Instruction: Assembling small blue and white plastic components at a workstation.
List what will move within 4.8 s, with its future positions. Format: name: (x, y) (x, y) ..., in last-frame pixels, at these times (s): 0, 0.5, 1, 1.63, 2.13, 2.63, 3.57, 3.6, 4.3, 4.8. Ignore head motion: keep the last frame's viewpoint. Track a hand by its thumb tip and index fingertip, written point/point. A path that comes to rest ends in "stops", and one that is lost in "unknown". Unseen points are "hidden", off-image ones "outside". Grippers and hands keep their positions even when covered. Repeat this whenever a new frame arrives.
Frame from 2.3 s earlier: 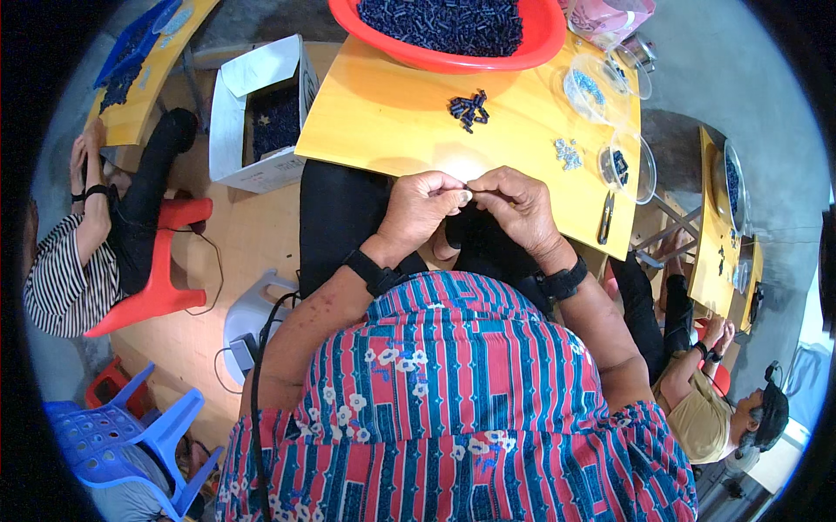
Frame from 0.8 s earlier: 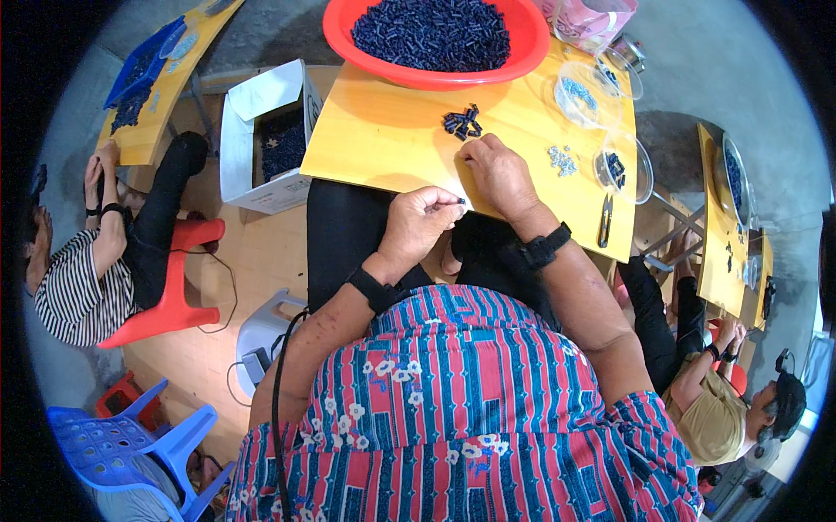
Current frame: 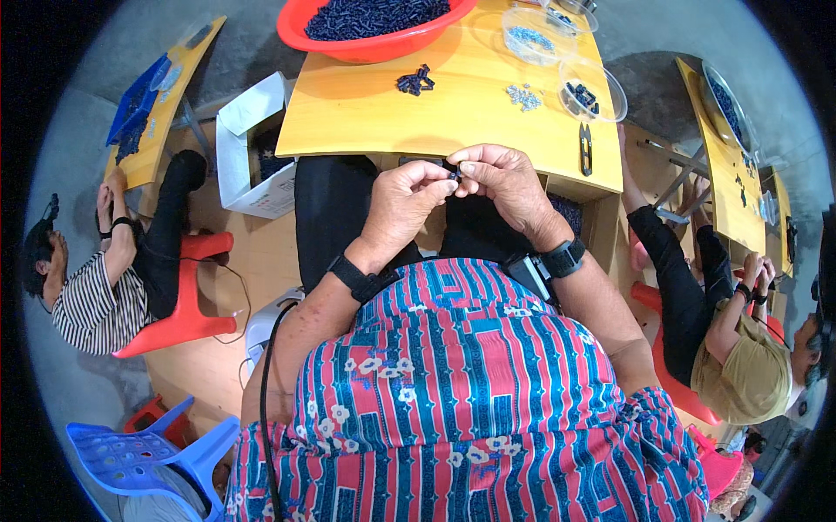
small dark blue plastic component: (455, 176) (455, 180) (452, 182) (449, 185) hidden hidden (459, 159) (458, 160) (475, 159) hidden
left hand: (447, 184)/(449, 182) (448, 189)/(450, 186) (449, 191)/(449, 188) (446, 192)/(447, 192) (437, 194)/(439, 191) (420, 201)/(426, 198) (453, 162)/(449, 160) (453, 164)/(450, 163) (475, 165)/(463, 164) (473, 173)/(469, 153)
right hand: (461, 164)/(449, 159) (462, 169)/(448, 168) (458, 171)/(448, 167) (454, 176)/(446, 172) (441, 183)/(433, 177) (430, 190)/(426, 186) (465, 162)/(462, 156) (465, 164)/(462, 157) (484, 124)/(476, 121) (426, 116)/(413, 97)

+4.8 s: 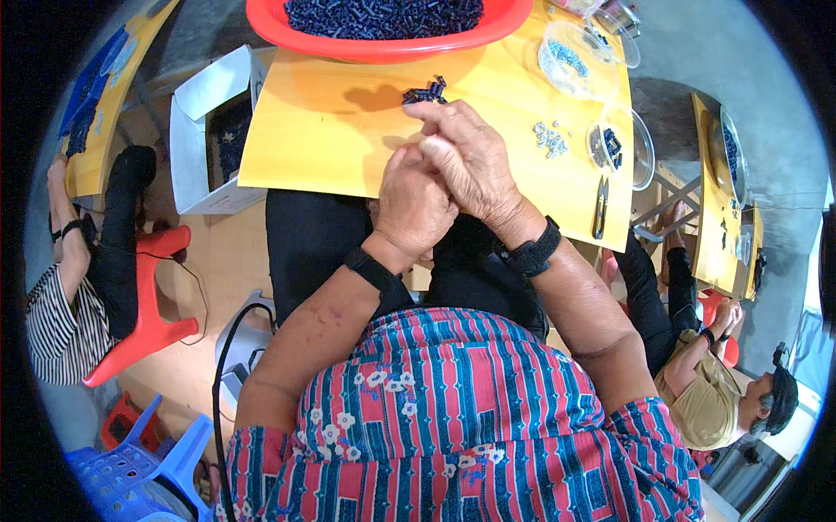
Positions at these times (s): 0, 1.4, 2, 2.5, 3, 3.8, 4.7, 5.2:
small dark blue plastic component: hidden (458, 178) (450, 191) (452, 185) (505, 150) hidden hidden hidden
small dark blue plastic component: hidden hidden hidden hidden hidden hidden (459, 134) (433, 168)
left hand: (464, 188)/(462, 169) (457, 187)/(450, 186) (441, 187)/(448, 196) (439, 179)/(449, 186) (430, 189)/(440, 186) (432, 200)/(442, 196) (428, 200)/(437, 194) (431, 179)/(432, 169)
right hand: (429, 132)/(418, 109) (491, 155)/(478, 133) (452, 206)/(448, 179) (450, 201)/(451, 175) (498, 165)/(508, 143) (473, 121)/(474, 111) (466, 137)/(465, 130) (442, 172)/(443, 160)

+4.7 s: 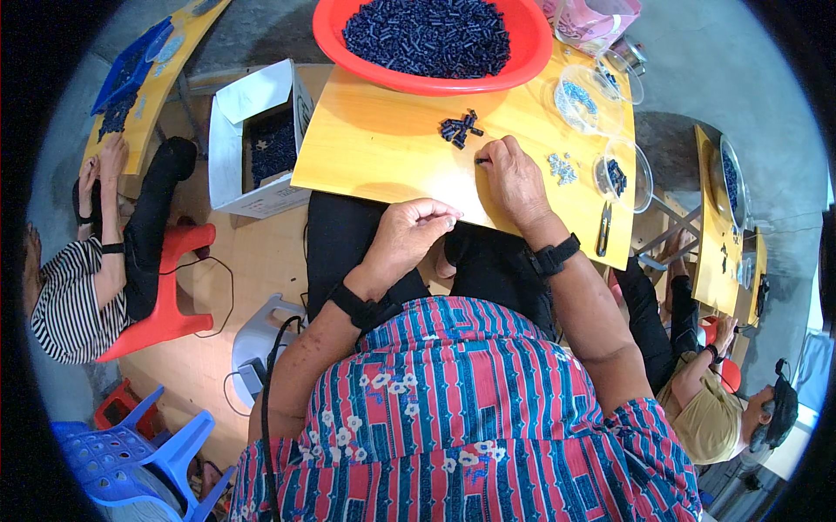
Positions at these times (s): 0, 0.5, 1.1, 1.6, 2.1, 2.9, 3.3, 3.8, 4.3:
small dark blue plastic component: (481, 161) (456, 191) (460, 194) (460, 198) (450, 197) (452, 202) stops
left hand: (449, 221)/(458, 216) (454, 202)/(455, 193) (449, 199)/(458, 196) (454, 205)/(460, 201) (449, 205)/(449, 201) (448, 209)/(446, 208) stops
right hand: (487, 164)/(486, 157) (464, 196)/(466, 185) (462, 202)/(462, 192) (465, 205)/(464, 196) (465, 186)/(464, 178) (477, 148)/(474, 144) stops

